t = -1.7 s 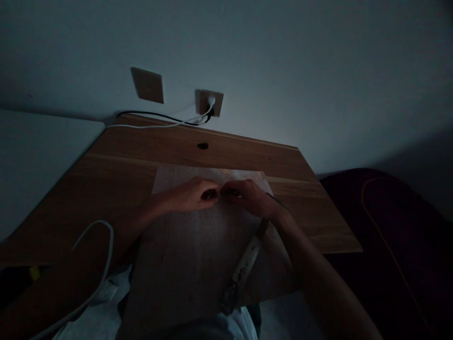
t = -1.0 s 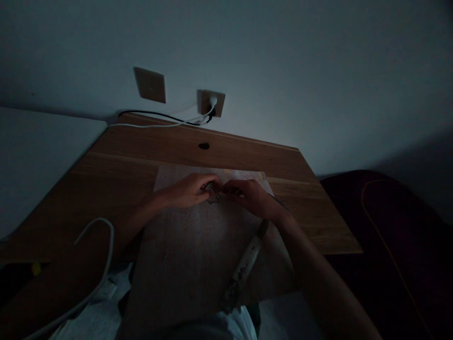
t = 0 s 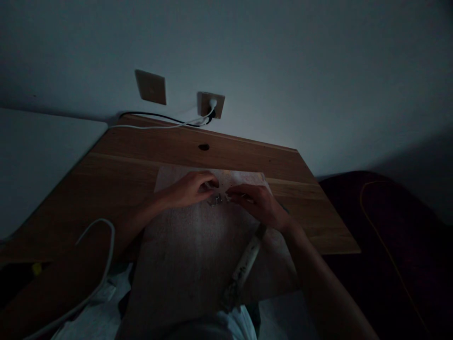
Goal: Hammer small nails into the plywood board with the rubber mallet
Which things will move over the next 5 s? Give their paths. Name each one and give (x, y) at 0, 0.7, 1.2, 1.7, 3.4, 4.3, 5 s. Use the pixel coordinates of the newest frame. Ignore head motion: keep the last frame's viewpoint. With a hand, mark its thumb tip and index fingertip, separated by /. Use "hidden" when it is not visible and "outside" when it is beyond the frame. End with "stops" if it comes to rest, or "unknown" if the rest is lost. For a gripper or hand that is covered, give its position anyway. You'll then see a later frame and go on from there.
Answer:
rubber mallet with black head and pale handle: (253, 247) (253, 247) (253, 247) (253, 247) (253, 247) (251, 244) (274, 248)
plywood board: (209, 236) (209, 236) (210, 235) (212, 232) (161, 203) (214, 235) (212, 232)
left hand: (215, 192)/(217, 190) (217, 223)/(227, 207) (180, 289)/(201, 250) (177, 317)/(195, 278) unknown
right hand: (233, 197)/(224, 196) (270, 239)/(262, 235) (275, 267)/(273, 246) (262, 281)/(269, 247) (211, 248)/(210, 229) (256, 255)/(249, 232) (271, 255)/(267, 240)

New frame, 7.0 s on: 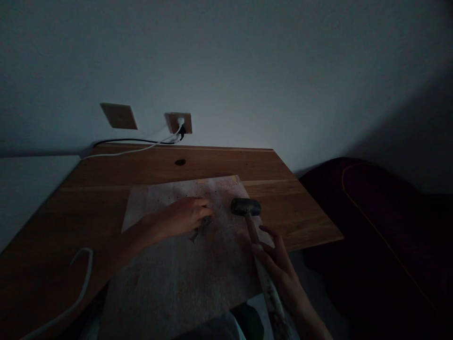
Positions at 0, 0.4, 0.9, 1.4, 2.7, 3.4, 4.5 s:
rubber mallet with black head and pale handle: (258, 252) (261, 254) (267, 256) (261, 210) (250, 216) (241, 219) (242, 218)
left hand: (201, 217)/(207, 222) (226, 185)/(230, 185) (225, 189)/(231, 188) (227, 190)/(231, 190) (227, 190)/(228, 190) (230, 196)/(230, 181) (230, 196)/(229, 182)
right hand: (255, 243)/(258, 230) (260, 241)/(259, 226) (259, 238)/(254, 233) (262, 195)/(267, 203) (241, 218)/(248, 195) (234, 225)/(240, 198) (236, 223)/(240, 199)

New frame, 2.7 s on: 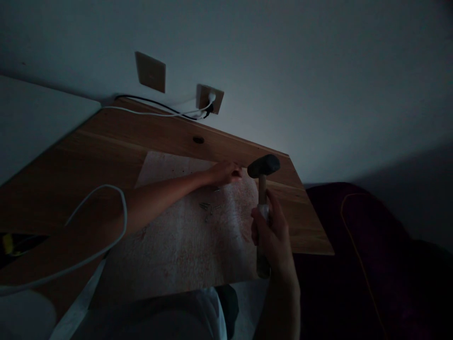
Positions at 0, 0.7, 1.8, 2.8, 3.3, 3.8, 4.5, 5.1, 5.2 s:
rubber mallet with black head and pale handle: (263, 209) (252, 209) (253, 208) (250, 208) (256, 207) (248, 206) (254, 209) stops
left hand: (239, 179)/(239, 180) (240, 186)/(243, 171) (240, 186)/(242, 172) (241, 186)/(243, 171) (240, 181)/(239, 179) (234, 181)/(241, 173) (217, 185)/(218, 189) (232, 177)/(234, 177) (231, 177)/(232, 178)
right hand: (254, 208)/(263, 189) (245, 212)/(254, 189) (247, 211)/(254, 190) (243, 210)/(250, 191) (249, 211)/(258, 192) (243, 212)/(250, 193) (248, 212)/(258, 194) stops

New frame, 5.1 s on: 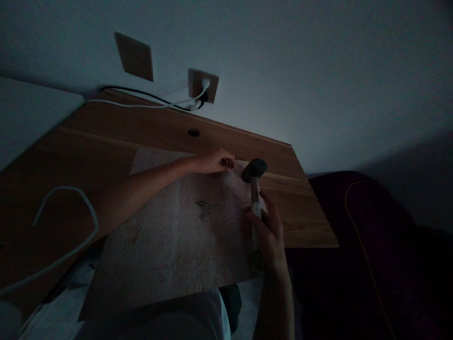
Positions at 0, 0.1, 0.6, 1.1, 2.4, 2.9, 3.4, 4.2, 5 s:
rubber mallet with black head and pale handle: (256, 208) (256, 208) (256, 208) (256, 208) (244, 204) (242, 202) (241, 204) (255, 209) (254, 210)
left hand: (231, 172)/(233, 172) (230, 172)/(231, 173) (230, 175)/(231, 171) (229, 172)/(229, 173) (230, 176)/(228, 168) (229, 175)/(228, 171) (217, 195)/(210, 189) (209, 174)/(216, 176) (217, 170)/(218, 170)
right hand: (250, 212)/(258, 191) (250, 212)/(258, 192) (249, 211)/(256, 193) (249, 211)/(257, 193) (239, 208)/(249, 186) (237, 209)/(247, 187) (236, 209)/(247, 188) (250, 211)/(258, 194) (250, 212)/(258, 194)

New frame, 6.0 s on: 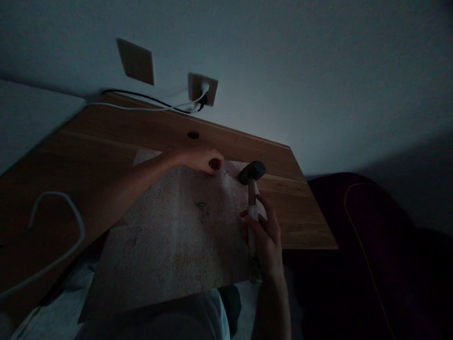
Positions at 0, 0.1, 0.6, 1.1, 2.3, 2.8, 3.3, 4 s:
rubber mallet with black head and pale handle: (253, 212) (253, 212) (245, 209) (232, 203) (239, 205) (230, 206) (242, 206) (243, 207)
left hand: (214, 174)/(216, 173) (215, 175)/(216, 173) (215, 175)/(216, 174) (213, 179)/(218, 172) (216, 175)/(213, 175) (206, 180)/(208, 172) (202, 198)/(206, 202) (207, 169)/(208, 172)
right hand: (247, 215)/(255, 196) (248, 215)/(256, 196) (240, 212)/(248, 192) (226, 209)/(235, 186) (232, 210)/(244, 188) (224, 211)/(233, 188) (237, 211)/(252, 189) (237, 210)/(253, 189)

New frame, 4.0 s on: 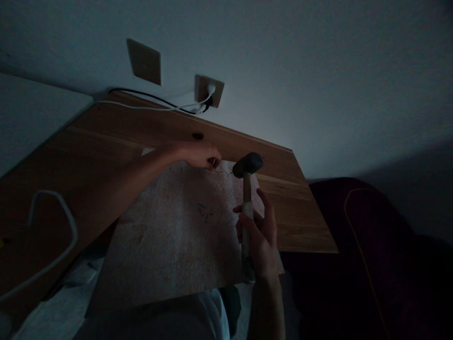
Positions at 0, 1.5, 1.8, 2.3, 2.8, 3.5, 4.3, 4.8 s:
rubber mallet with black head and pale handle: (247, 208) (242, 208) (242, 208) (238, 207) (230, 203) (235, 203) stops
right hand: (242, 211)/(257, 190) (238, 213)/(253, 190) (237, 213)/(252, 190) (233, 211)/(248, 189) (223, 212)/(240, 183) (230, 210)/(243, 187) (230, 212)/(240, 191) (229, 212)/(238, 190)

